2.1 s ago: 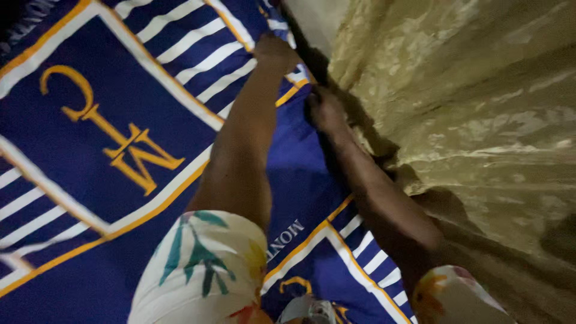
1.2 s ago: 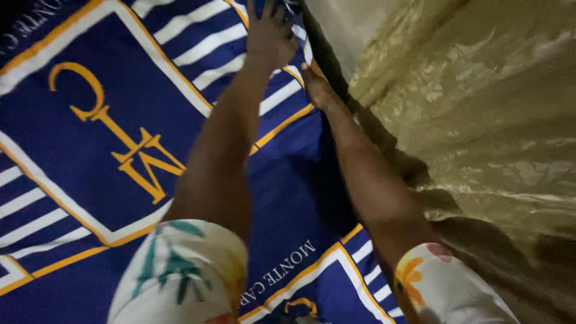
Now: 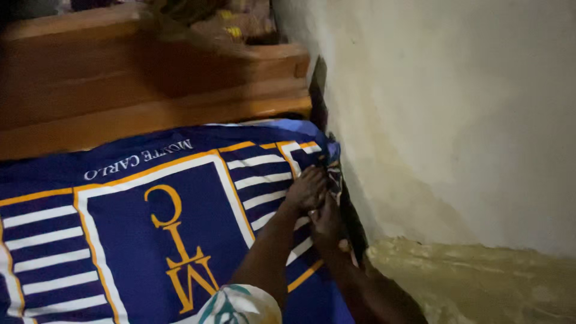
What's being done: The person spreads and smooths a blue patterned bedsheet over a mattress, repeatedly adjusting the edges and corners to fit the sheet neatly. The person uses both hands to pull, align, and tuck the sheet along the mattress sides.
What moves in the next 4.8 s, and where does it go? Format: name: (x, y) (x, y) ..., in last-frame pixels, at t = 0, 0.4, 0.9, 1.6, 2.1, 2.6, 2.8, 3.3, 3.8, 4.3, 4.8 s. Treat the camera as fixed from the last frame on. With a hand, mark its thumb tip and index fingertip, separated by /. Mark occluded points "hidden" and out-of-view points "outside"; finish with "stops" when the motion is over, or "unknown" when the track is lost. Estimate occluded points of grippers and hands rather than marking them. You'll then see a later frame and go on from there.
blue patterned bedsheet: (171, 229) (185, 219) (238, 233) (230, 222) (233, 218) (232, 221) (235, 222) (231, 224) (232, 224) (224, 219) (200, 222)
left hand: (317, 198)/(319, 181) (315, 194)/(316, 178) (297, 165)/(293, 157) (282, 123)/(276, 118) (285, 124)/(283, 121) (283, 113)/(282, 113) (286, 110)/(285, 112) (285, 129)/(286, 118) (278, 121)/(276, 120) (281, 122)/(284, 117) (230, 150)/(216, 132)
right hand: (305, 210)/(318, 194) (305, 207)/(320, 191) (293, 182)/(295, 173) (292, 153)/(289, 152) (289, 140)/(285, 143) (284, 137)/(284, 134) (297, 140)/(298, 136) (282, 142)/(284, 143) (284, 136)/(285, 138) (268, 134)/(274, 125) (263, 137)/(273, 122)

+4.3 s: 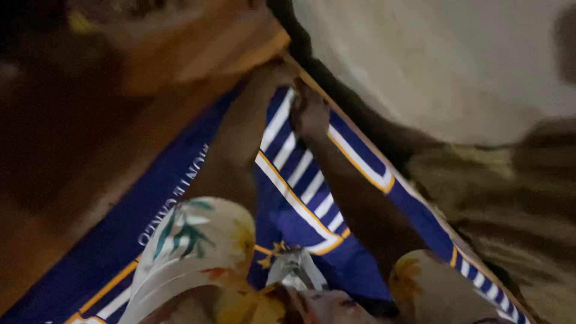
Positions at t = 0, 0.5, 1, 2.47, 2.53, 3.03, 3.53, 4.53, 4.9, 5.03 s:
blue patterned bedsheet: (275, 216) (259, 232) (209, 275) (265, 282) stops
left hand: (298, 77)/(298, 70) (263, 133)/(237, 114) (259, 123)/(236, 106) (175, 234)/(152, 220) (178, 235)/(156, 219) (191, 228)/(170, 214) (199, 253)/(180, 238) outside outside outside
right hand: (298, 98)/(301, 83) (295, 103)/(303, 80) (290, 97)/(302, 81) (181, 184)/(183, 159) (180, 182)/(182, 158) (189, 185)/(194, 162) (217, 286)/(217, 259) outside/(266, 316) outside outside

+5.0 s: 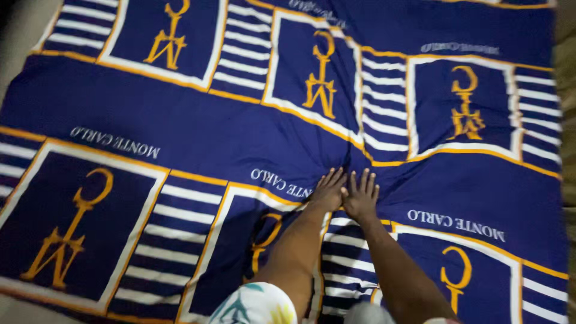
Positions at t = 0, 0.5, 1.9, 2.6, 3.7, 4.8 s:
left hand: (341, 189)/(343, 172) (332, 250)/(334, 227) outside outside outside outside
right hand: (342, 188)/(353, 170) (352, 224)/(350, 205) outside outside outside outside

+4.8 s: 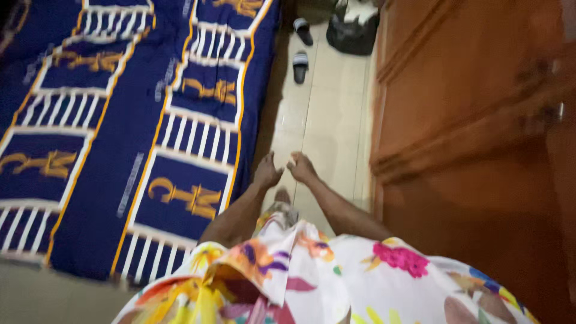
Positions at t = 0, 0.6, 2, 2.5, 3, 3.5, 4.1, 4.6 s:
left hand: (283, 174)/(270, 155) (305, 30)/(288, 15) outside outside outside (294, 32)/(285, 39) (269, 141)/(263, 164) (247, 270)/(243, 303)
right hand: (286, 162)/(292, 152) (308, 31)/(310, 26) outside outside outside (293, 33)/(281, 39) (259, 144)/(246, 148) (232, 257)/(225, 254)

